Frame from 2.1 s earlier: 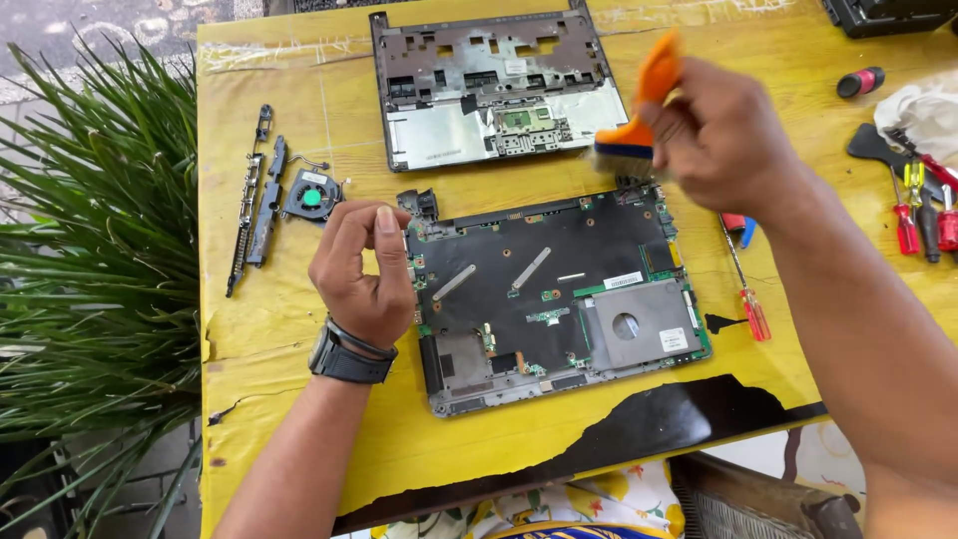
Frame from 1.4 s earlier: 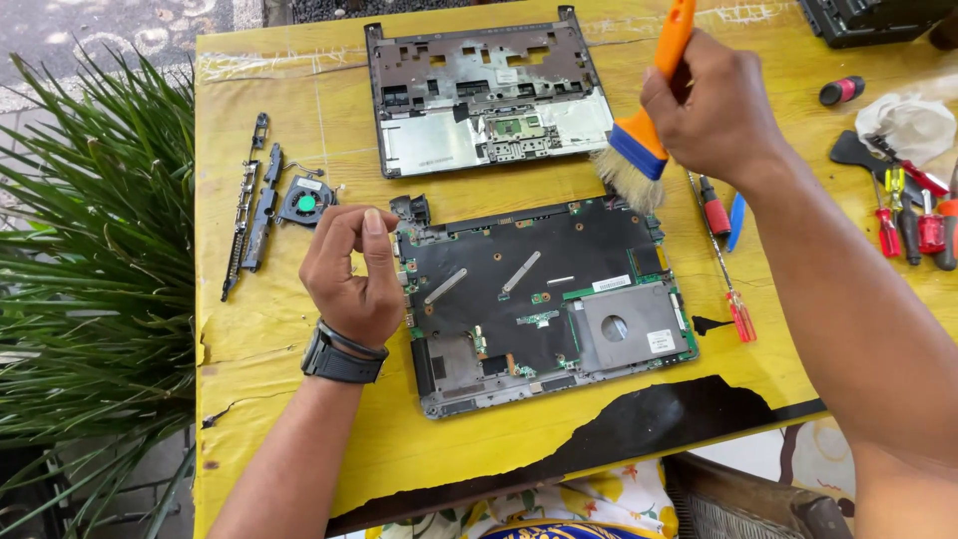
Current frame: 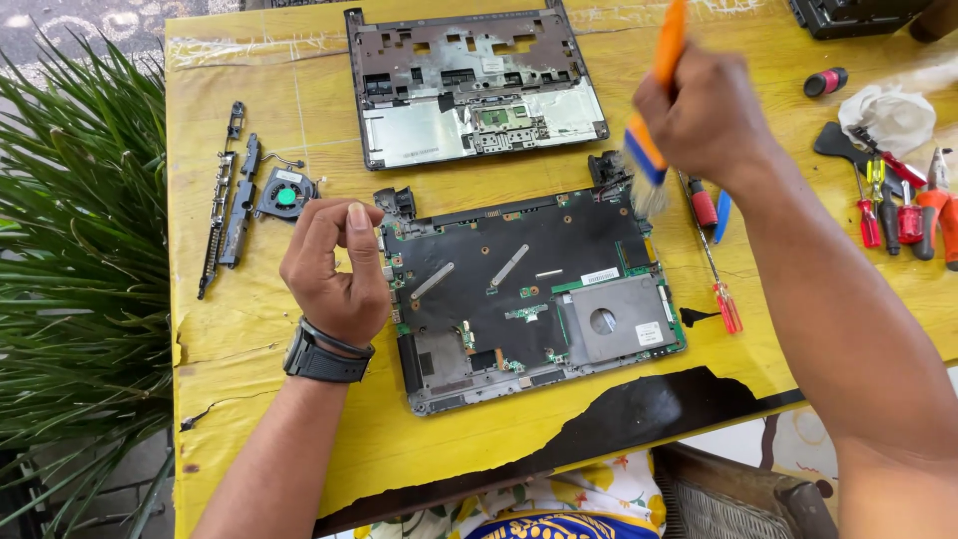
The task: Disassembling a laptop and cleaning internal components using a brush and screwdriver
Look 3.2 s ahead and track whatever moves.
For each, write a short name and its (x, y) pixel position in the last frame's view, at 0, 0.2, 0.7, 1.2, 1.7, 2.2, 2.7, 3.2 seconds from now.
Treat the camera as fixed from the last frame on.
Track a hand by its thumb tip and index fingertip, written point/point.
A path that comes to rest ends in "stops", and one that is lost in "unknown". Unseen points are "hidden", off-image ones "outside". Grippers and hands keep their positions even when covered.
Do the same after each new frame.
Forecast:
orange-handled paint brush: (650, 127) (669, 119) (552, 177) (380, 220) (402, 387) (679, 254) (852, 171) (792, 220)
left hand: (354, 212)/(376, 219) (353, 212)/(376, 218) (332, 207)/(361, 214) (283, 201)/(322, 210) (290, 208)/(332, 212) (308, 210)/(346, 217) (380, 216)/(404, 221) (410, 216)/(412, 217)
right hand: (657, 64)/(676, 91) (677, 66)/(678, 79) (547, 148)/(555, 159) (413, 236)/(387, 233) (411, 392)/(397, 372) unknown

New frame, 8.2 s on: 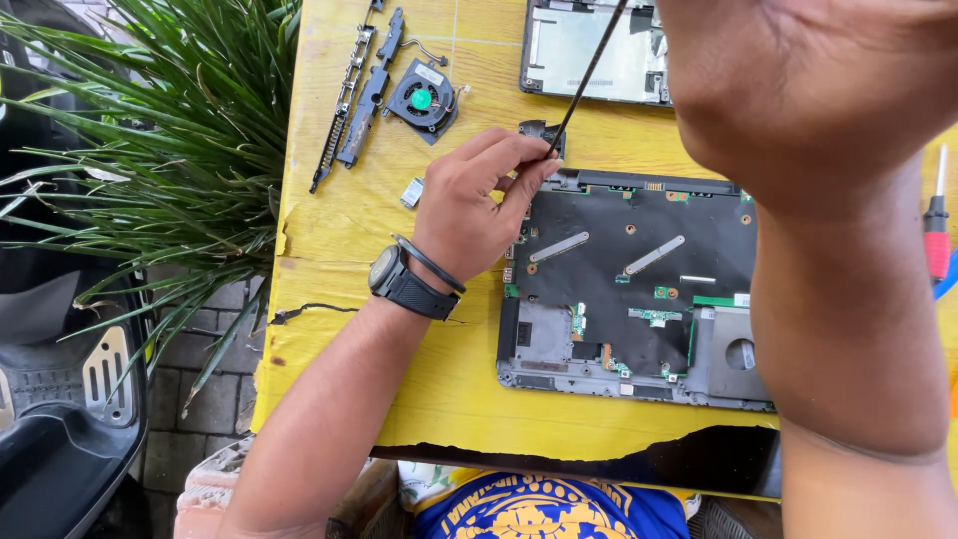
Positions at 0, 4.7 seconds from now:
left hand: (552, 163)/(551, 160) (552, 171)/(537, 178)

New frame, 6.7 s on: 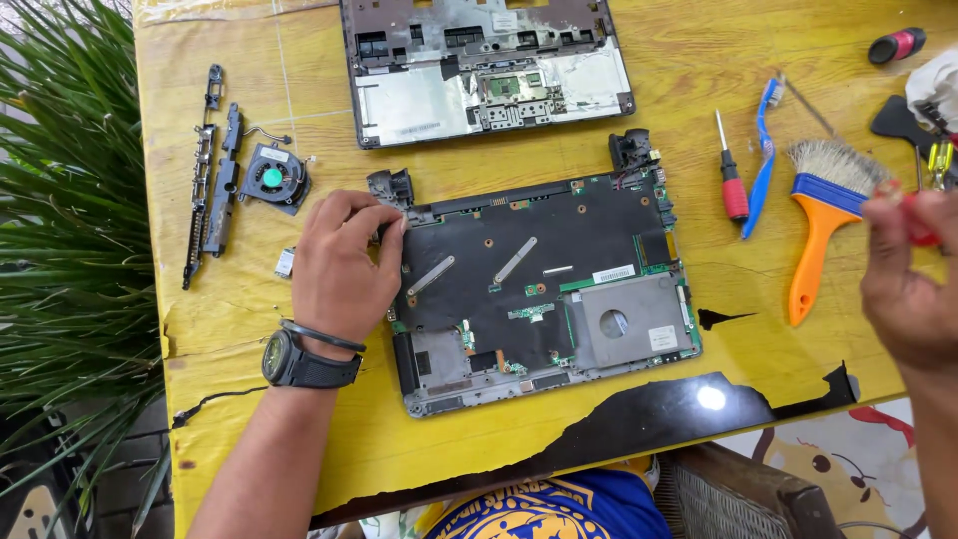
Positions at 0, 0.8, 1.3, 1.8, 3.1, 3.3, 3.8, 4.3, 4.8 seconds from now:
long screwdriver with translucent red handle: (868, 168) (654, 289) stops
short screwdriver with red and black handle: (730, 172) (732, 170) (724, 134) (384, 153) (389, 164) (389, 165) (385, 163) (385, 167) (373, 171)
left hand: (399, 221)/(397, 215) (392, 222)/(391, 227) (381, 213)/(382, 220) (373, 204)/(383, 186) (397, 213)/(394, 215) (397, 213)/(396, 213) (390, 209)/(386, 210) stops
right hand: (875, 210)/(922, 201) (739, 192)/(766, 180) (728, 153)/(760, 140) (377, 136)/(403, 122) (368, 171)/(393, 158) (364, 174)/(382, 156) (363, 163)/(390, 154) (364, 168)/(383, 154) (351, 182)/(374, 156)

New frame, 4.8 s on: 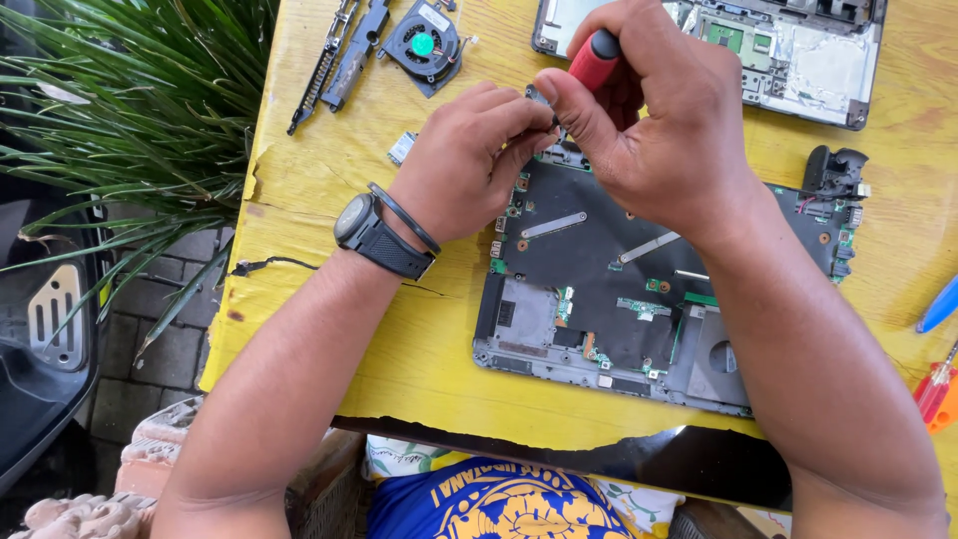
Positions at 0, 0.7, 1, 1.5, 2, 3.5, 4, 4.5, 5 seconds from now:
short screwdriver with red and black handle: (584, 75) (583, 85) (576, 73) (579, 67) (569, 97) (571, 104) (572, 107) (586, 103) (621, 77)
left hand: (552, 133)/(544, 135) (550, 134)/(546, 135) (550, 132)/(542, 133) (550, 135)/(543, 135) (549, 138)/(545, 138) (582, 143)/(537, 139) (581, 143)/(543, 134) (580, 140)/(557, 134) (541, 147)/(527, 131)
right hand: (541, 79)/(584, 57) (544, 96)/(568, 85) (543, 91)/(558, 73) (551, 81)/(568, 67) (574, 87)/(516, 54) (561, 72)/(632, 48) (563, 65)/(590, 55) (588, 55)/(593, 48) outside/(679, 28)

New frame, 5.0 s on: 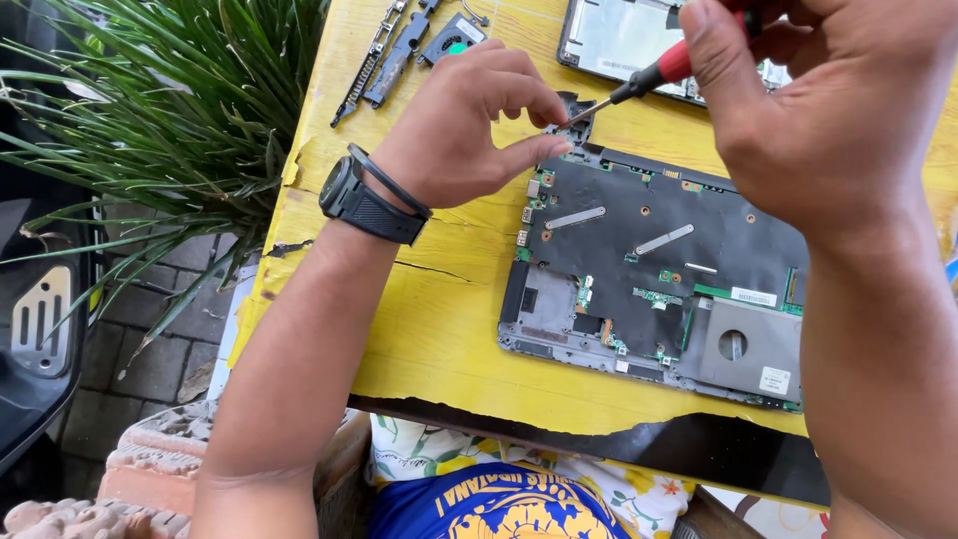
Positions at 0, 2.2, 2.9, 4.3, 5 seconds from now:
short screwdriver with red and black handle: (650, 78) (892, 216) outside outside (957, 184)
left hand: (571, 142)/(559, 128) (514, 145)/(506, 144) (712, 278)/(700, 176) (876, 208)/(851, 204) (877, 211)/(841, 208)
right hand: outside/(702, 36) outside/(919, 216) outside outside outside

